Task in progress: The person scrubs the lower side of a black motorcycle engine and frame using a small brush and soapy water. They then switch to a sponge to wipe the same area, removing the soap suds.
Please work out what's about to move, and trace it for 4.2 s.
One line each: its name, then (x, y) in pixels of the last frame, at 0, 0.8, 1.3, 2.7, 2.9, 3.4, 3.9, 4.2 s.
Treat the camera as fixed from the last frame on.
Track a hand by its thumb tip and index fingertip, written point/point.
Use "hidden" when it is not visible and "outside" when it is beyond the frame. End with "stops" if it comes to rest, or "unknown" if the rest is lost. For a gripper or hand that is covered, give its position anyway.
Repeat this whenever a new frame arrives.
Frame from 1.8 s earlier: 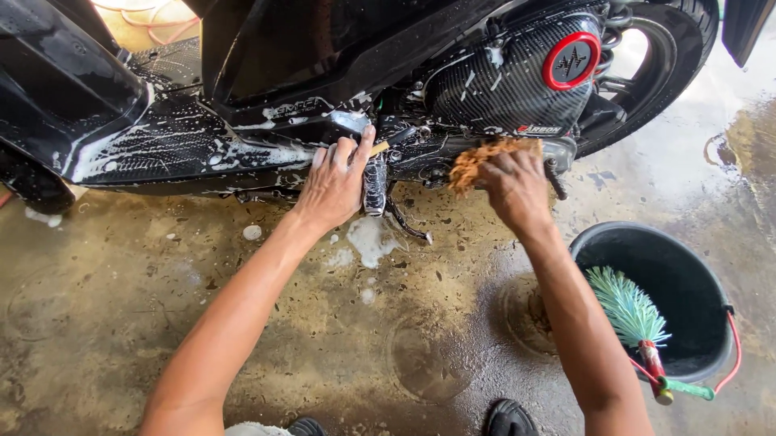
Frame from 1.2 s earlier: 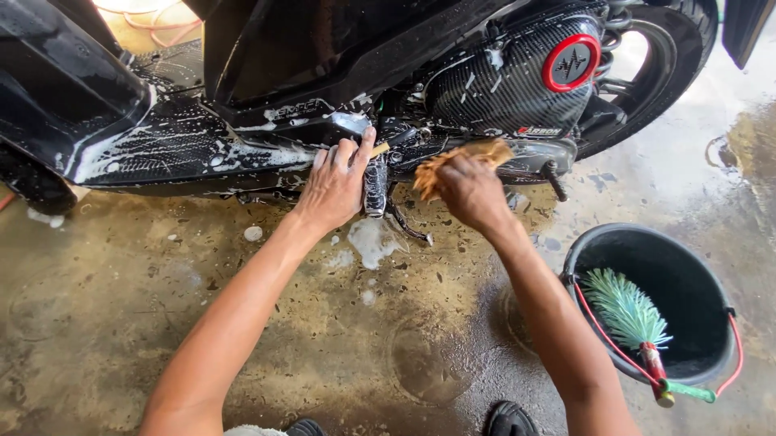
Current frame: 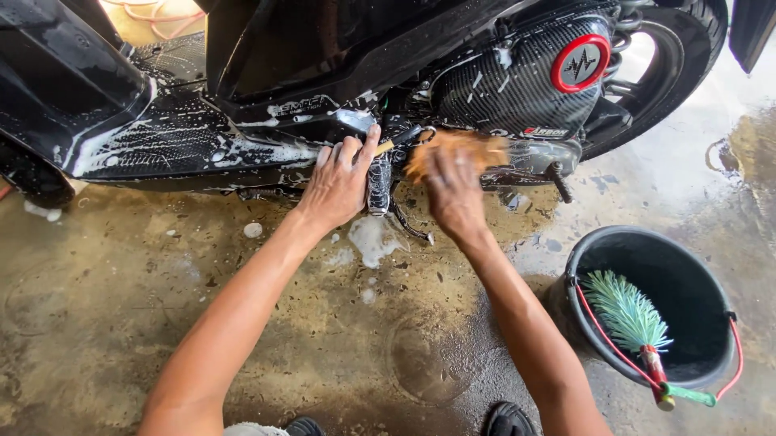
orange shaggy wash sponge: (451, 149) (475, 154) (481, 148) (454, 143) (492, 144) (487, 81) (492, 37) (477, 65)
right hand: (432, 177)/(427, 155) (478, 162)/(487, 147) (471, 147)/(494, 139) (447, 156)/(444, 139) (488, 152)/(486, 142) (454, 126)/(468, 126) (464, 60)/(491, 14) (478, 75)/(484, 50)

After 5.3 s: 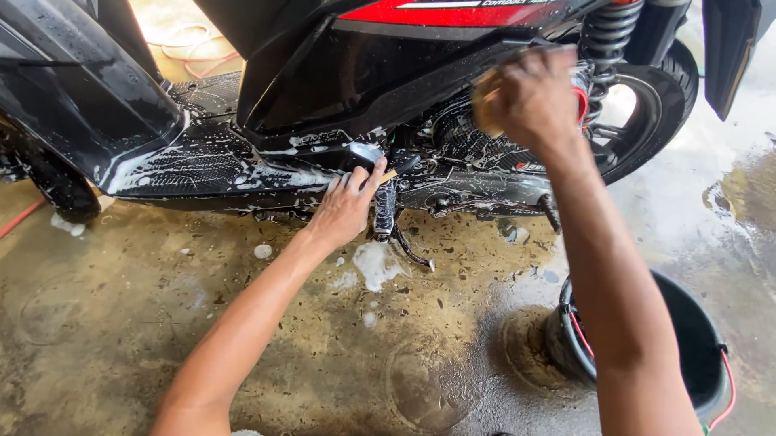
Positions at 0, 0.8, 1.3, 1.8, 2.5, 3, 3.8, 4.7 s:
orange shaggy wash sponge: (495, 97) (481, 93) (445, 131) (434, 146) (445, 126) (496, 90) (579, 154) (489, 155)
right hand: (502, 81)/(506, 78) (472, 80)/(500, 69) (446, 142)/(445, 120) (453, 173)/(440, 162) (447, 136)/(456, 93) (517, 100)/(531, 60) (578, 152)/(579, 162) (454, 189)/(489, 150)

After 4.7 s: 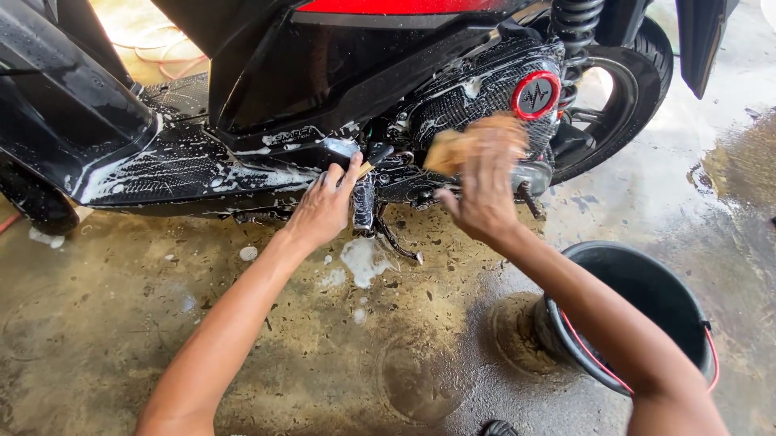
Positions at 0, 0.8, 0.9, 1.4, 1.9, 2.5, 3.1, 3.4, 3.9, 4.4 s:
orange shaggy wash sponge: (470, 145) (416, 165) (411, 177) (443, 171) (367, 189) (381, 186) (377, 169) (393, 200) (399, 177) (371, 182)
small wooden-handled brush: (366, 167) (367, 169) (369, 170) (365, 168) (363, 174) (362, 180) (354, 175) (362, 177) (360, 175) (346, 179)
left hand: (342, 191)/(361, 152) (349, 191)/(366, 155) (349, 189)/(366, 157) (378, 203)/(364, 164) (363, 199)/(358, 184) (367, 193)/(368, 189) (362, 191)/(365, 185) (366, 188)/(368, 181) (367, 187)/(366, 186) (354, 190)/(357, 187)
right hand: (437, 182)/(471, 141) (437, 191)/(412, 169) (424, 200)/(407, 172) (443, 192)/(434, 178) (381, 198)/(376, 169) (385, 194)/(386, 206) (369, 180)/(368, 191) (396, 197)/(391, 207) (390, 187)/(393, 203) (362, 194)/(362, 215)

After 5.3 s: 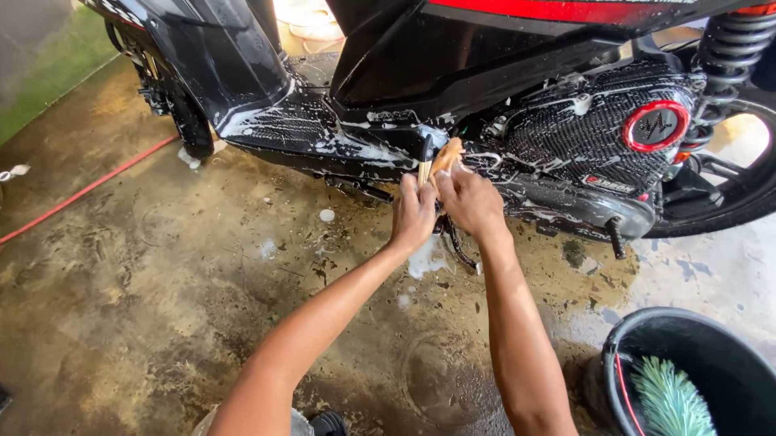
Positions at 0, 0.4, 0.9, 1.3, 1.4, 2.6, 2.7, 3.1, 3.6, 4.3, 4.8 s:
orange shaggy wash sponge: (447, 159) (444, 166) (441, 176) (437, 183) (436, 178) (453, 180) (449, 166) (439, 217) (451, 173) (467, 165) (478, 163)
small wooden-handled brush: (424, 168) (419, 169) (421, 165) (423, 154) (415, 151) (373, 152) (372, 151) (371, 151) (373, 153) (376, 155) (380, 154)
left hand: (427, 182)/(427, 187) (426, 190)/(428, 189) (421, 181)/(427, 188) (418, 170)/(423, 178) (409, 166)/(414, 173) (370, 165)/(370, 163) (370, 164)/(370, 162) (371, 165)/(369, 164) (373, 165)/(372, 163) stops
right hand: (440, 180)/(450, 195) (439, 168)/(455, 145) (421, 179)/(455, 171) (427, 187)/(421, 191) (428, 181)/(424, 185) (433, 161)/(439, 172) (429, 160)/(439, 173) (412, 206)/(416, 229) (450, 188)/(452, 189) (444, 170)/(449, 187) (452, 172)/(452, 188)

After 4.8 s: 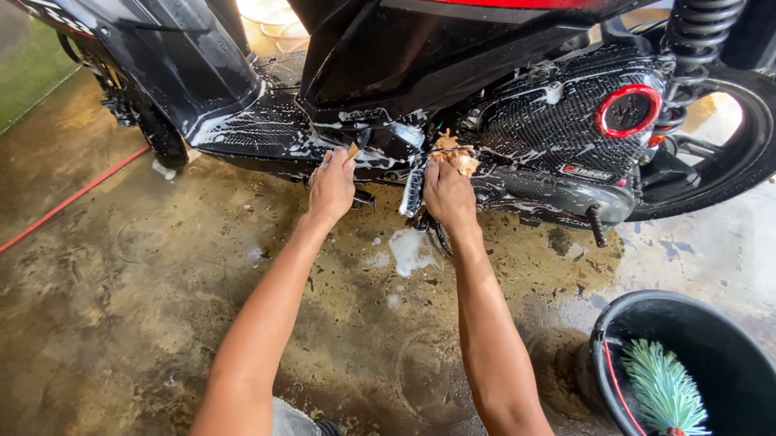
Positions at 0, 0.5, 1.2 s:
orange shaggy wash sponge: (452, 155) (441, 150) (400, 177)
right hand: (427, 165)/(428, 180) (413, 168)/(418, 183) (394, 175)/(413, 164)

